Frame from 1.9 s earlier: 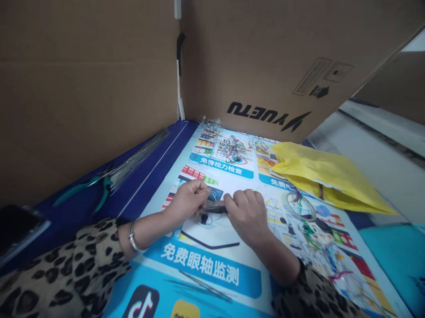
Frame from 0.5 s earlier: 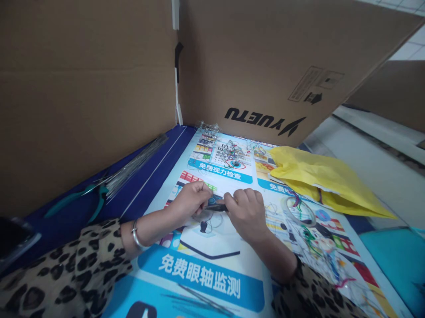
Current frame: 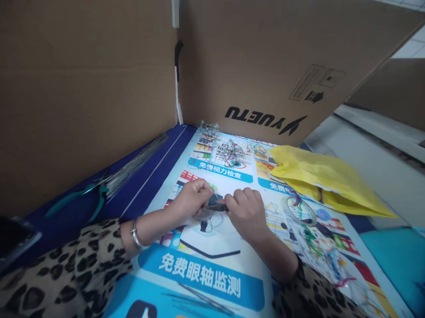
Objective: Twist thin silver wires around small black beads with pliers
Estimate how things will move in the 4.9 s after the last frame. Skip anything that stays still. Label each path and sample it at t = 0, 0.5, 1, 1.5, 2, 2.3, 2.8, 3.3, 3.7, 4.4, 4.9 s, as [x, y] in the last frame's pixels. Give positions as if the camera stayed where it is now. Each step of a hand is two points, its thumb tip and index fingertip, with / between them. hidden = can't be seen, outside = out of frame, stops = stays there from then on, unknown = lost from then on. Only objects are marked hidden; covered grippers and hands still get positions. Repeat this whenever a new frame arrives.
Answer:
small dark needle-nose pliers: [220, 208] [218, 207] [221, 214] [224, 212] [229, 203] [227, 205] [228, 203] [226, 203] [229, 200] [226, 201] [260, 191]
thin silver wire with black bead: [207, 205] [207, 200] [209, 206] [207, 200] [215, 195] [215, 196] [214, 195] [214, 194] [215, 190] [213, 193] [210, 189]
left hand: [215, 190]/[209, 196] [212, 189]/[212, 195] [213, 201]/[216, 203] [209, 190]/[211, 191] [211, 195]/[213, 196] [211, 196]/[213, 198] [211, 197]/[210, 201] [211, 194]/[210, 199] [213, 190]/[213, 193] [212, 193]/[210, 200] [210, 191]/[207, 196]
right hand: [222, 199]/[230, 205] [225, 207]/[226, 207] [222, 217]/[224, 220] [223, 215]/[228, 216] [225, 205]/[233, 208] [226, 207]/[231, 209] [227, 206]/[232, 209] [222, 204]/[228, 211] [224, 200]/[228, 210] [223, 203]/[228, 208] [262, 200]/[260, 197]

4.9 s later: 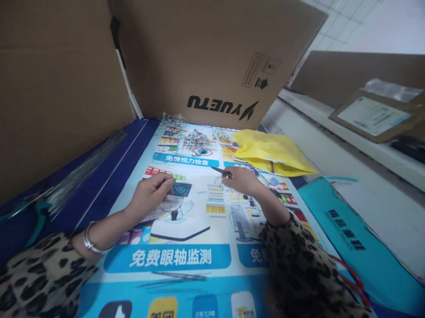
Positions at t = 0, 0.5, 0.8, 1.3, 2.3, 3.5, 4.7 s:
small dark needle-nose pliers: [223, 172] [232, 189] [231, 196] [162, 296] [235, 179] [218, 177] [231, 179]
left hand: [174, 181]/[173, 187] [173, 182]/[171, 187] [173, 181]/[173, 184] [174, 182]/[174, 183] [175, 182]/[173, 184] [184, 177]/[179, 184] [179, 180]/[176, 181]
right hand: [225, 179]/[224, 178] [235, 198]/[234, 193] [234, 205]/[232, 199] outside/[173, 264] [236, 183]/[231, 182] [223, 182]/[222, 181] [235, 186]/[233, 186]

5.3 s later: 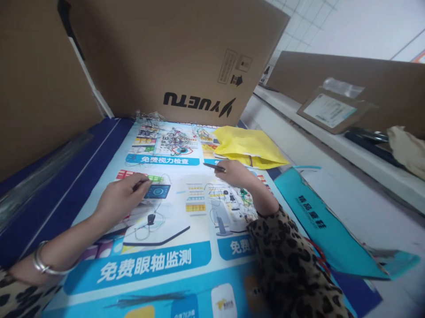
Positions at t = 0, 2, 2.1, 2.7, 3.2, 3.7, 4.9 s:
small dark needle-nose pliers: [216, 168] [254, 191] [259, 187] [285, 195] [292, 199] [284, 205] [278, 197]
right hand: [219, 173]/[218, 174] [256, 200]/[254, 201] [258, 195]/[256, 197] [277, 205]/[276, 205] [283, 211]/[280, 210] [280, 209]/[282, 214] [276, 200]/[274, 203]

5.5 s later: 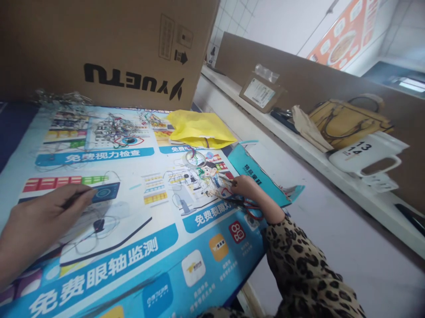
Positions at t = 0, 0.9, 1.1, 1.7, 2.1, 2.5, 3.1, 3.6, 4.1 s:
small dark needle-nose pliers: [232, 182] [242, 170] [241, 170] [184, 175] [162, 196] [165, 200] [215, 164] [211, 166] [216, 163]
thin silver wire with black bead: hidden hidden hidden [113, 196] [138, 214] [146, 220] hidden hidden hidden
left hand: [88, 195]/[86, 191] [89, 194]/[86, 191] [89, 194]/[88, 191] [106, 203]/[114, 199] [130, 222]/[136, 222] [137, 229]/[139, 231] [134, 228]/[136, 225] [134, 229]/[138, 225] [134, 230]/[141, 225]
right hand: [232, 188]/[233, 189] [232, 180]/[232, 178] [231, 180]/[229, 176] [169, 200]/[166, 191] [148, 215]/[145, 209] [158, 212]/[155, 212] [217, 170]/[217, 171] [210, 170]/[214, 169] [216, 171]/[217, 173]

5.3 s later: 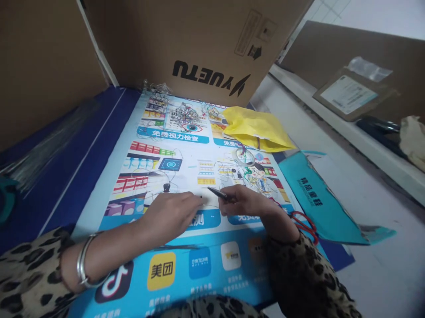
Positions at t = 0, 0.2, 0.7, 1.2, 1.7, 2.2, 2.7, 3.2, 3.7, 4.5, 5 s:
small dark needle-nose pliers: [220, 194] [228, 191] [211, 179] [178, 153] [182, 142] [185, 140] [185, 139] [208, 149] stops
thin silver wire with black bead: [203, 198] [202, 197] [193, 186] [167, 156] [166, 154] [167, 154] [168, 153] [160, 151] [141, 138] [142, 149] [151, 154]
left hand: [195, 206]/[202, 203] [194, 203]/[198, 201] [184, 187]/[189, 188] [156, 158]/[164, 159] [160, 156]/[162, 159] [166, 155]/[163, 157] [168, 155]/[165, 158] [162, 152]/[160, 156] [141, 139]/[140, 141] [142, 149]/[141, 153] [149, 158]/[149, 159]
right hand: [223, 212]/[223, 212] [229, 198]/[231, 200] [206, 186]/[205, 187] [178, 160]/[175, 163] [169, 155]/[172, 154] [168, 152]/[173, 151] [175, 151]/[178, 152] [214, 156]/[212, 160] [211, 156]/[214, 157] [206, 158]/[212, 156] [205, 158]/[212, 155]

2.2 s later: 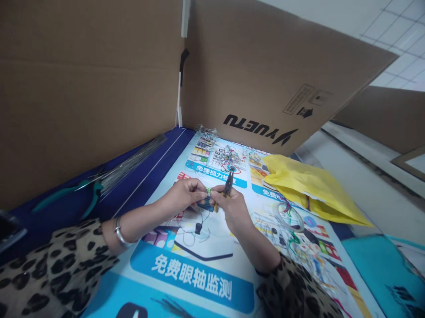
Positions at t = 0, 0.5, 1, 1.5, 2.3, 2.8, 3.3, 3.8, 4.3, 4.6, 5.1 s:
small dark needle-nose pliers: [228, 185] [229, 184] [247, 196] [249, 195] [245, 197] stops
thin silver wire with black bead: [209, 193] [210, 193] [204, 189] [190, 172] [188, 182] [193, 188] hidden hidden hidden hidden hidden
small bunch of short silver wires: [174, 308] [174, 308] [174, 308] [174, 308] [174, 308] [174, 308] [174, 308] [198, 307] [197, 284] [199, 284] [205, 284]
left hand: [209, 195]/[205, 195] [211, 196]/[206, 197] [206, 191]/[201, 193] [190, 173]/[188, 175] [188, 183]/[186, 185] [190, 191]/[190, 192] [200, 258]/[198, 253] [172, 289]/[178, 304] [174, 258]/[179, 275] [175, 264]/[177, 280] [175, 263]/[177, 279]
right hand: [211, 192]/[214, 191] [217, 193]/[218, 194] [253, 206]/[250, 210] [249, 204]/[251, 206] [243, 204]/[249, 203] stops

